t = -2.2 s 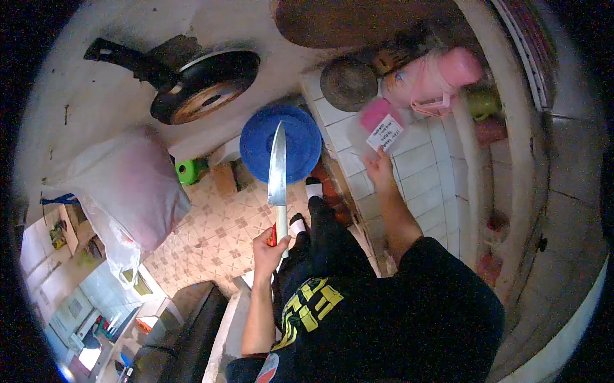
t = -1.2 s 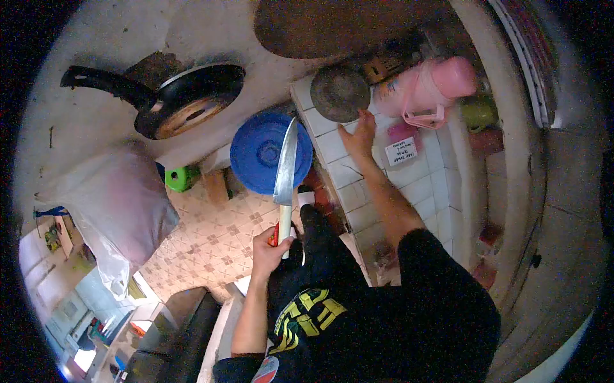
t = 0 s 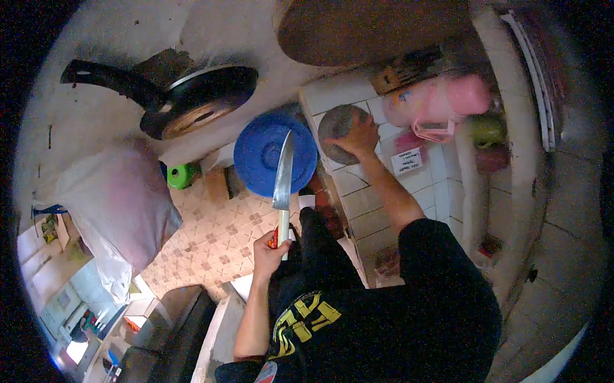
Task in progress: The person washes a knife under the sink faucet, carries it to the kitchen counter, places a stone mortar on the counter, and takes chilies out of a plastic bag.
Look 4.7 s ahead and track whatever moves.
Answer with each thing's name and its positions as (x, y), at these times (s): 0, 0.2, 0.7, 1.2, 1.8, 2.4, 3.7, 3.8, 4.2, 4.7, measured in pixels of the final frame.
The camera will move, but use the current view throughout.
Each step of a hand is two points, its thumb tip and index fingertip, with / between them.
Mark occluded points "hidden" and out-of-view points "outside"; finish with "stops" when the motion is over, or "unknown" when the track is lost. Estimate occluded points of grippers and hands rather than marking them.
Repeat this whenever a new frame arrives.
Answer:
large kitchen knife with white handle: (282, 191) (284, 190) (285, 175) (289, 158) (296, 157) (282, 180) (276, 277) (273, 277) (274, 272) (303, 267)
red chili pepper: (273, 238) (276, 232) (284, 215) (293, 194) (298, 191) (284, 221) (270, 302) (268, 304) (268, 302) (285, 295)
round grey stone mortar: (346, 134) (344, 147) (344, 151) (341, 171) (338, 180) (342, 223) (381, 262) (384, 257) (386, 233) (385, 237)
left hand: (289, 240)/(286, 237) (292, 233)/(289, 232) (301, 216)/(296, 212) (309, 195)/(305, 186) (313, 194)/(310, 186) (304, 224)/(297, 220) (283, 305)/(282, 304) (282, 308)/(280, 307) (282, 308)/(279, 305) (295, 305)/(299, 297)
right hand: (328, 142)/(356, 108) (333, 147)/(362, 123) (349, 150)/(368, 128) (345, 173)/(367, 157) (342, 182)/(363, 166) (362, 228)/(364, 211) (367, 282)/(372, 275) (369, 274)/(375, 265) (373, 250)/(379, 240) (371, 252)/(373, 248)

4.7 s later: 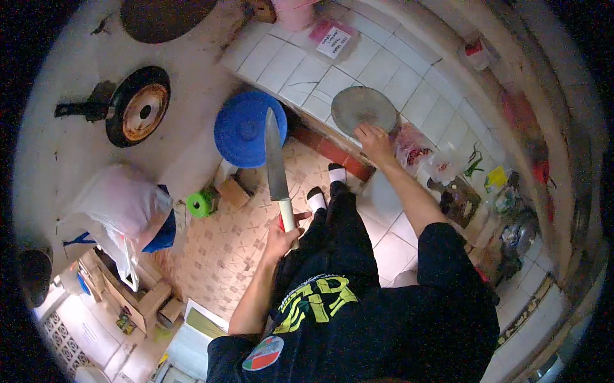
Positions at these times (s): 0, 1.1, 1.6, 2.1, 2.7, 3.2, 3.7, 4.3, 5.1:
large kitchen knife with white handle: (279, 180) (286, 180) (304, 182) (356, 193) (417, 202) (462, 286) (450, 329) (419, 359) (418, 382)
red chili pepper: (281, 223) (282, 223) (289, 229) (324, 237) (374, 235) (420, 300) (415, 334) (392, 360) (400, 376)
left hand: (300, 230)/(299, 219) (300, 233)/(299, 224) (308, 239)/(304, 236) (340, 248)/(337, 245) (380, 252)/(376, 248) (419, 314)/(420, 305) (405, 344)/(404, 339) (382, 366)/(383, 362) outside/(394, 377)
right hand: (362, 137)/(360, 131) (360, 146)/(361, 139) (339, 202)/(345, 199) (411, 245)/(410, 246) (430, 246)/(424, 247) (424, 296)/(424, 291) (421, 346)/(417, 342) (397, 382)/(395, 380) outside/(403, 379)

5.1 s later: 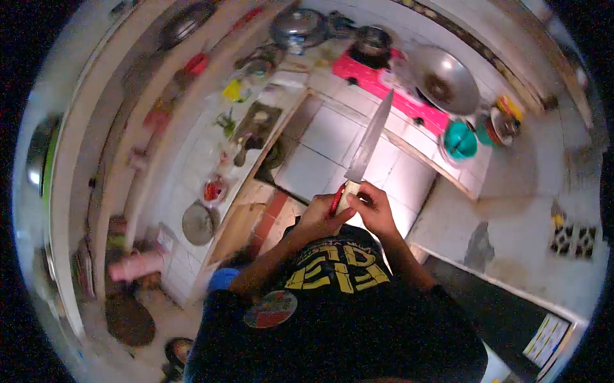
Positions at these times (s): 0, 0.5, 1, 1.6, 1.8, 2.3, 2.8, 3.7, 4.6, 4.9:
large kitchen knife with white handle: (362, 161) (258, 172) (225, 253) (178, 299) (175, 310) (181, 326) (178, 327) (173, 318) (154, 318) (155, 309)
red chili pepper: (337, 199) (248, 217) (256, 286) (206, 316) (200, 322) (197, 333) (192, 333) (189, 326) (186, 338) (177, 330)
left hand: (353, 209)/(344, 206) (254, 217)/(261, 219) (265, 282)/(263, 277) (206, 312)/(199, 306) (198, 318)/(194, 314) (192, 327)/(193, 326) (186, 326)/(187, 326) (185, 322)/(186, 322) (181, 335)/(187, 333) (175, 329)/(182, 324)
right hand: (347, 199)/(344, 193) (261, 204)/(255, 198) (252, 277)/(246, 270) (201, 305)/(198, 303) (178, 304)/(176, 300) (133, 278)/(121, 271) (129, 266)/(125, 260) (133, 258)/(129, 252) (170, 321)/(172, 321) (168, 308)/(167, 305)

